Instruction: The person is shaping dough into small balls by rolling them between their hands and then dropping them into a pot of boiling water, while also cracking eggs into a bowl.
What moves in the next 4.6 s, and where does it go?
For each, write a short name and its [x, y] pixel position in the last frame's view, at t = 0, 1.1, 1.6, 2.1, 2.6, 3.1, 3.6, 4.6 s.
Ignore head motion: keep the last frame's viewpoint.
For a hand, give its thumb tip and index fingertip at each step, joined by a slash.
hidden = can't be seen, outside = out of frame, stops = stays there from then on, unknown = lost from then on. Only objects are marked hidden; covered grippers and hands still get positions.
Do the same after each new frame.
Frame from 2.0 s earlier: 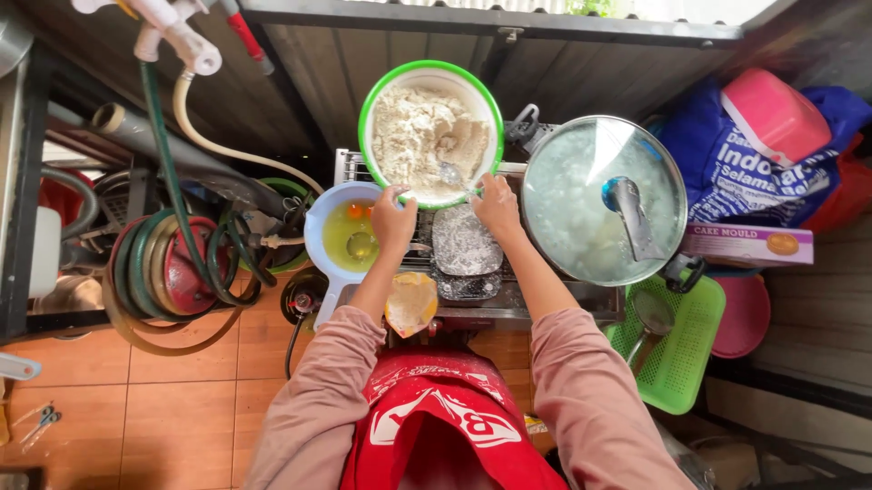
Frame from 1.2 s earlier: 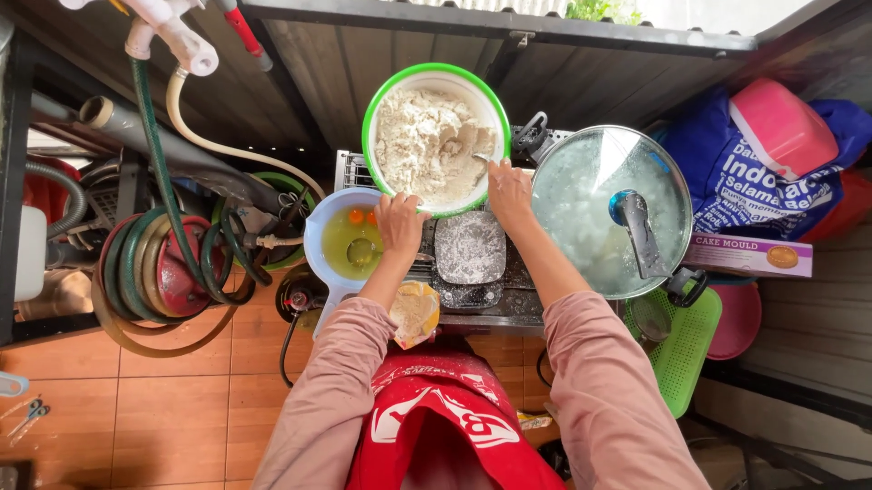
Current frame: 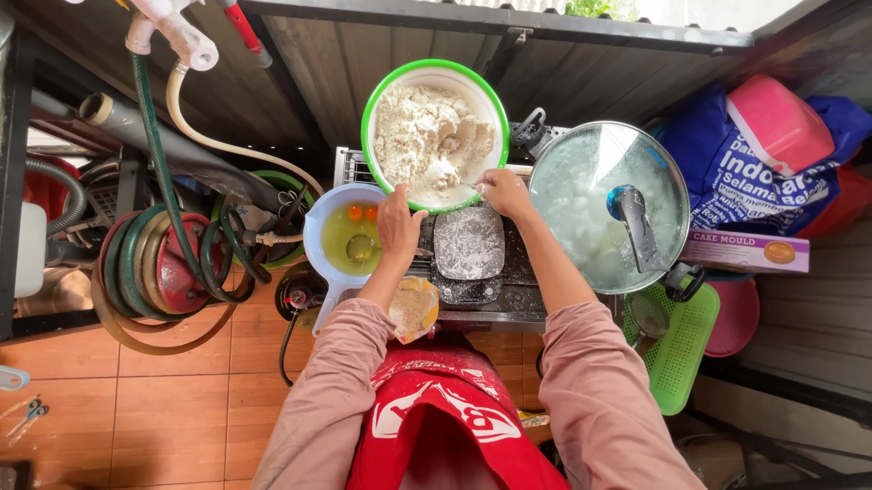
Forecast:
metal spoon: [466, 184] [504, 257] [497, 256] [503, 256] [508, 252] [492, 239] [483, 200] [445, 194]
dough ball: [441, 174] [482, 241] [478, 244] [473, 243] stops
left hand: [423, 212]/[408, 192] [451, 265]/[470, 239] [452, 276]/[476, 247] [448, 270]/[466, 252] [447, 258]/[478, 237] [435, 260]/[471, 236] [416, 239]/[440, 214] [397, 238]/[407, 205]
right hand: [478, 188]/[474, 185] [511, 266]/[509, 263] [506, 269]/[504, 269] [517, 266]/[515, 264] [517, 261]/[514, 259] [504, 255]/[500, 250] [500, 219]/[494, 213] [463, 197]/[460, 198]

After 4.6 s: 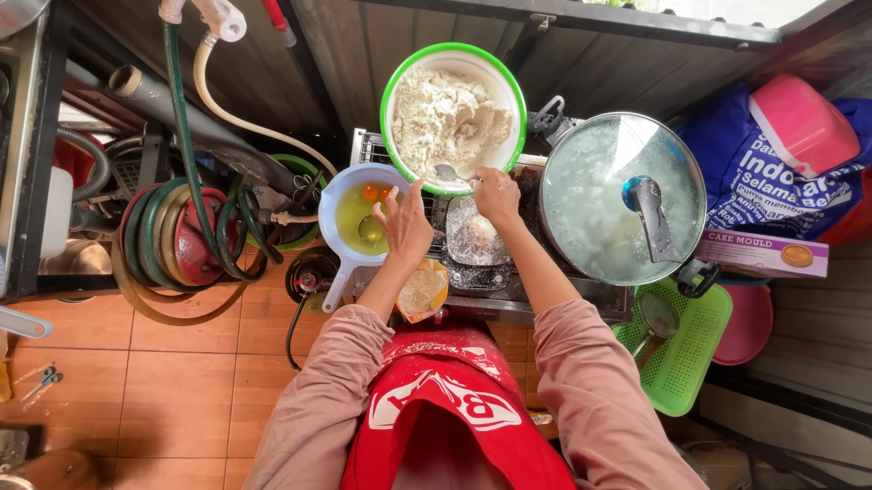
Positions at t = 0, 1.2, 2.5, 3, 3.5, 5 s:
metal spoon: [459, 178] [509, 235] [527, 240] [522, 216] [513, 193] [484, 163]
left hand: [410, 217]/[422, 184] [412, 227]/[428, 196] [413, 229]/[425, 197] [427, 220]/[430, 206] [431, 209]/[425, 207] [389, 209]/[388, 200]
right hand: [477, 182]/[474, 183] [527, 254]/[526, 253] [539, 254]/[536, 254] [541, 237]/[539, 233] [530, 211]/[528, 206] [439, 278]/[428, 267]

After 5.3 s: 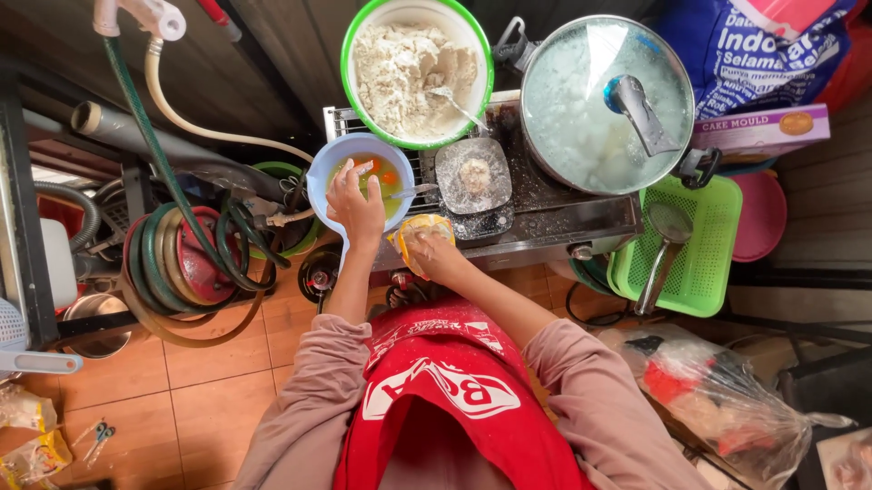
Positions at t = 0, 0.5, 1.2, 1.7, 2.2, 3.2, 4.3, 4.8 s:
left hand: [372, 179]/[369, 171] [372, 179]/[370, 169] [396, 163]/[392, 154] [415, 169]/[416, 158] [415, 166]/[415, 155] [415, 167]/[417, 155] [428, 170]/[431, 160] [444, 177]/[447, 167]
right hand: [416, 255]/[408, 247] [412, 252]/[411, 245] [463, 185]/[455, 182] [474, 196]/[460, 178] [479, 181]/[470, 166] [488, 185]/[460, 166] [459, 198]/[449, 167] [465, 196]/[452, 165]

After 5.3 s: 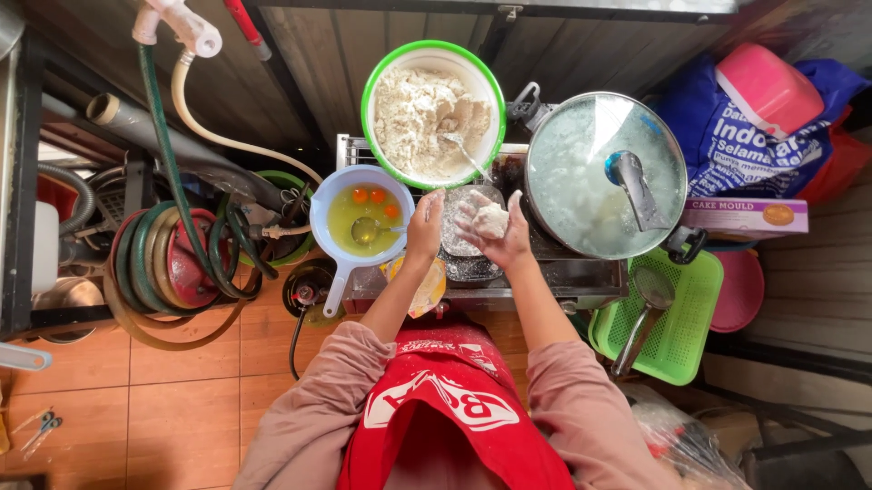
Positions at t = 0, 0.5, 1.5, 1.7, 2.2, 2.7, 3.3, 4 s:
dough ball: [490, 220] [488, 214] [482, 200] [469, 204] [486, 207] [483, 205] [478, 207] [474, 210]
left hand: [440, 198]/[442, 192] [456, 184]/[494, 189] [452, 180]/[479, 183] [468, 180]/[483, 186] [459, 166]/[467, 158] [466, 162]/[468, 152] [462, 158]/[468, 152] [434, 164]/[440, 159]
right hand: [518, 190]/[475, 194] [462, 195]/[459, 196] [503, 168]/[476, 173] [475, 183]/[463, 186] [507, 179]/[491, 189] [501, 178]/[487, 190] [484, 189]/[477, 194] [480, 177]/[470, 193]

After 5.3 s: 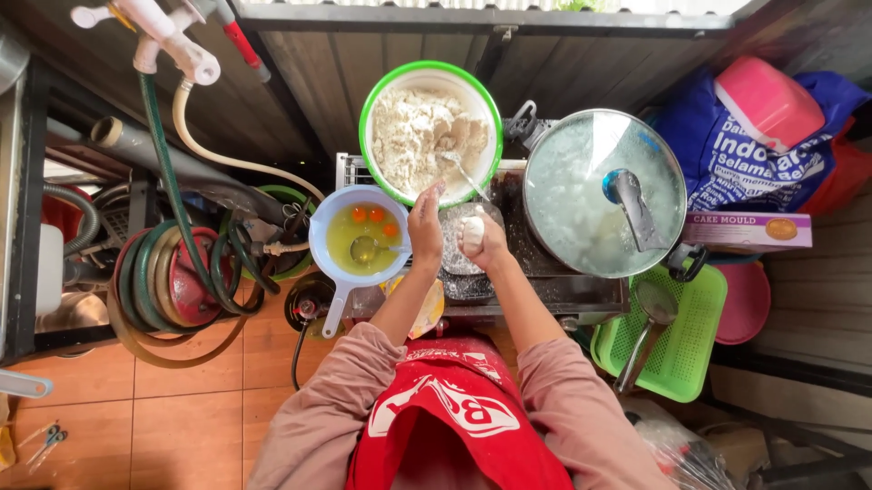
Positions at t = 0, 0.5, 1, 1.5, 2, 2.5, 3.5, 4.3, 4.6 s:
dough ball: [473, 233] [467, 234] [473, 233] [448, 228] [421, 242] [417, 245] [404, 210] [428, 161] [429, 160]
left hand: [430, 191]/[439, 182] [426, 193]/[435, 185] [428, 195]/[438, 187] [436, 201]/[441, 189] [415, 213]/[423, 207] [404, 219]/[422, 208] [389, 189]/[405, 186] [418, 144]/[429, 148] [412, 147]/[427, 151]
right hand: [481, 208]/[464, 220] [479, 208]/[463, 220] [486, 204]/[464, 220] [457, 199]/[446, 208] [412, 293]/[417, 294] [390, 287]/[394, 288] [432, 254]/[427, 248] [434, 171]/[423, 140] [436, 166]/[425, 143]

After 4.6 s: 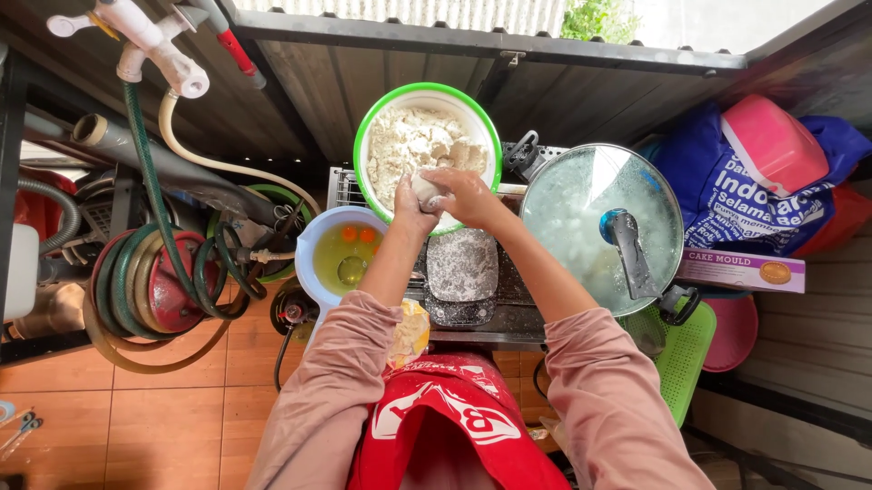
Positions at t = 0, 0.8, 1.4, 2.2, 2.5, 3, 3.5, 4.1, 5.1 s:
left hand: [410, 173]/[426, 178] [415, 157]/[428, 164] [419, 165]/[436, 167] [427, 176]/[437, 183] [431, 175]/[437, 180] [431, 181]/[433, 190] [430, 168]/[441, 174] [430, 183]/[439, 187] [436, 172]/[444, 171]
right hand: [433, 202]/[422, 177] [446, 187]/[431, 165] [439, 195]/[421, 179] [443, 207]/[424, 181] [443, 198]/[429, 173] [441, 200]/[432, 195] [455, 193]/[435, 170] [447, 202]/[429, 191] [449, 192]/[433, 174]

